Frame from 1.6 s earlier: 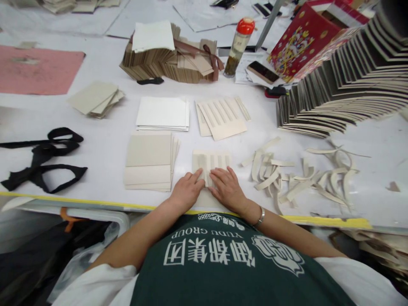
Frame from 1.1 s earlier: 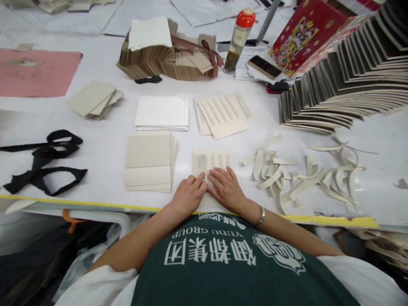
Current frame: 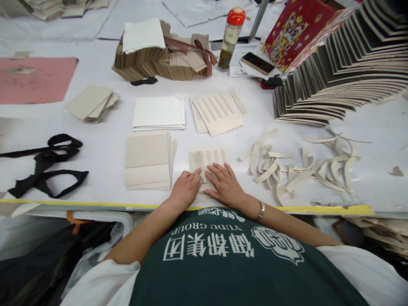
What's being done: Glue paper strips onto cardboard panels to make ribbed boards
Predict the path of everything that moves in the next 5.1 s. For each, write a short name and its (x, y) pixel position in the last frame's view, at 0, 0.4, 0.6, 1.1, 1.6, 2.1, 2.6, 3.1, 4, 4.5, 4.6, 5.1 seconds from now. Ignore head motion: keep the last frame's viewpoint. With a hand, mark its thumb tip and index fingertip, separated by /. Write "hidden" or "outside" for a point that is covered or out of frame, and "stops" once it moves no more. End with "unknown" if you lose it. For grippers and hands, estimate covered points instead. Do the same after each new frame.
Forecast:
cream cardboard panel: (209, 176) (209, 177) (209, 176) (209, 176) (209, 177) (210, 178) (210, 178) (207, 182) (216, 184) (215, 186) (214, 183) (216, 183)
narrow paper strip: hidden hidden hidden hidden hidden hidden (200, 168) (197, 173) (222, 227) hidden hidden hidden
left hand: (200, 183)/(200, 181) (200, 183)/(201, 179) (199, 183)/(201, 178) (199, 184)/(201, 177) (201, 182)/(202, 176) (197, 185)/(202, 170) (187, 186)/(190, 176) (183, 172)/(187, 165) (198, 177)/(202, 167) (191, 179)/(195, 172) (189, 169)/(194, 162) (192, 159)/(194, 158)
right hand: (205, 191)/(204, 173) (205, 194)/(204, 176) (206, 195)/(203, 178) (204, 192)/(202, 173) (205, 197)/(202, 182) (205, 201)/(202, 185) (207, 177)/(204, 165) (198, 173)/(198, 173) (238, 215)/(230, 212) (218, 185)/(208, 176) (211, 185)/(203, 177) (200, 158)/(200, 157)

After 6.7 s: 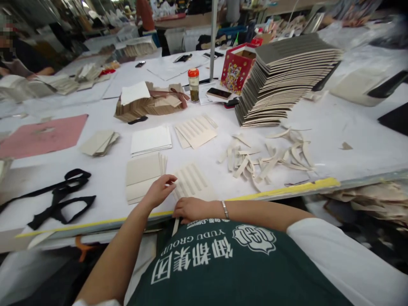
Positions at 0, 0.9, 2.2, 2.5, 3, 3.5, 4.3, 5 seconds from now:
cream cardboard panel: (193, 189) (197, 132) stops
cream cardboard panel: (143, 177) (143, 177) (143, 177) (142, 178) (142, 183) (195, 178) (200, 180) (200, 179)
narrow paper strip: (177, 224) (231, 163) hidden hidden hidden hidden hidden hidden
left hand: (175, 187)/(176, 183) (173, 190)/(168, 185) (167, 189)/(165, 179) (160, 201)/(154, 185) (158, 197)/(158, 186) (197, 178)/(196, 166) (215, 179)/(211, 165) (215, 181)/(212, 163)
right hand: (181, 225)/(174, 219) (235, 170)/(234, 162) (224, 160)/(221, 151) (218, 158)/(217, 154) (158, 185)/(160, 185) (209, 180)/(210, 189) (211, 159)/(210, 157) unknown

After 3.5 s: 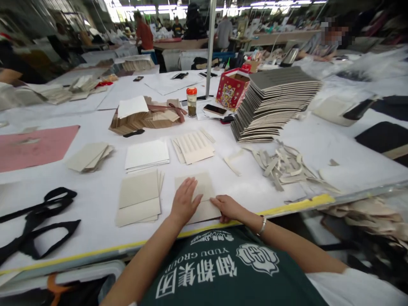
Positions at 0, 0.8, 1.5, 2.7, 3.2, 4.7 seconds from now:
narrow paper strip: hidden (213, 188) hidden (245, 183) stops
left hand: (199, 198)/(197, 185) (216, 198)/(212, 182) (217, 200)/(212, 180) (206, 182)/(208, 180) (205, 174)/(208, 168) (207, 195)/(205, 176)
right hand: (211, 200)/(212, 209) (211, 176)/(210, 174) unknown

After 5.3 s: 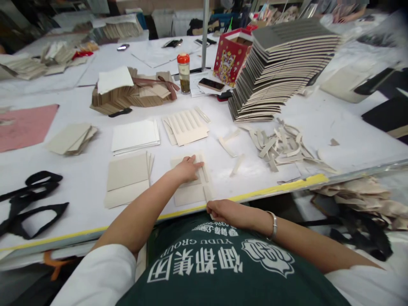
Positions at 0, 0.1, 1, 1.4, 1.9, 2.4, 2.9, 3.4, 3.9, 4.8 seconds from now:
narrow paper strip: (207, 195) (212, 195) (236, 161) (236, 161) (236, 161) (236, 161) hidden hidden hidden hidden
narrow paper strip: hidden hidden (195, 165) (195, 166) (189, 171) (199, 208) hidden hidden hidden hidden
narrow paper strip: hidden hidden hidden hidden hidden hidden (187, 170) (189, 167) (184, 162) (191, 210)
left hand: (196, 180)/(202, 164) (194, 179)/(199, 160) (190, 158)/(194, 149) (188, 177)/(188, 162) (189, 181)/(188, 163) (190, 181)/(194, 164) (182, 164)/(186, 154) (184, 159)/(188, 153) (185, 180)/(183, 166) (182, 185)/(186, 166)
right hand: (217, 223)/(210, 221) (226, 204)/(221, 200) (195, 161)/(196, 165) (197, 159)/(197, 159) (191, 167)/(188, 162) (207, 232)/(206, 230) (195, 156)/(196, 157) (190, 161)/(189, 164) (184, 160)/(181, 154) (204, 222)/(201, 220)

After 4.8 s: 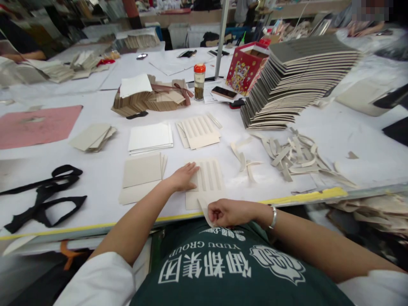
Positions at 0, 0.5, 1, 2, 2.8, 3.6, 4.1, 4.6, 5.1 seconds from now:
cream cardboard panel: (205, 184) (205, 187) (206, 190) (204, 192) stops
narrow paper strip: hidden (194, 172) (196, 174) (191, 176) (192, 207) hidden hidden hidden hidden
narrow paper strip: hidden hidden hidden hidden (185, 190) (191, 181) (190, 182) (191, 179) (225, 186)
left hand: (194, 187)/(199, 168) (189, 165)/(194, 159) (191, 167)/(195, 164) (190, 183)/(192, 165) (189, 181)/(197, 171) (185, 169)/(190, 166) (185, 179)/(189, 173) unknown
right hand: (218, 224)/(215, 221) (197, 162)/(200, 167) (195, 167)/(197, 172) (194, 177)/(194, 176) (191, 219)/(190, 219) (191, 171)/(191, 173) (193, 171)/(193, 172) (193, 169)/(192, 170) (226, 166)/(226, 169)

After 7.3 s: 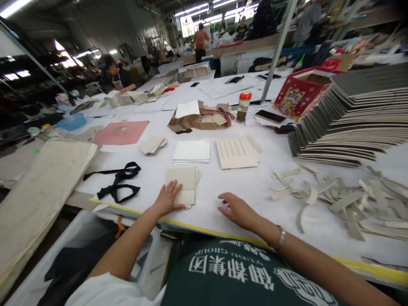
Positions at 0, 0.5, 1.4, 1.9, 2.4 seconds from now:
cream cardboard panel: (180, 184) (192, 183) (232, 203) stops
narrow paper strip: hidden hidden (248, 192) (250, 194) (301, 210)
left hand: (183, 205)/(181, 185) (193, 197)/(191, 182) (248, 206)/(246, 192) (247, 212)/(247, 193) (245, 212)/(246, 199)
right hand: (220, 206)/(217, 197) (204, 197)/(206, 202) (251, 183)/(246, 182) (252, 192)/(250, 191) (294, 201)/(290, 198)

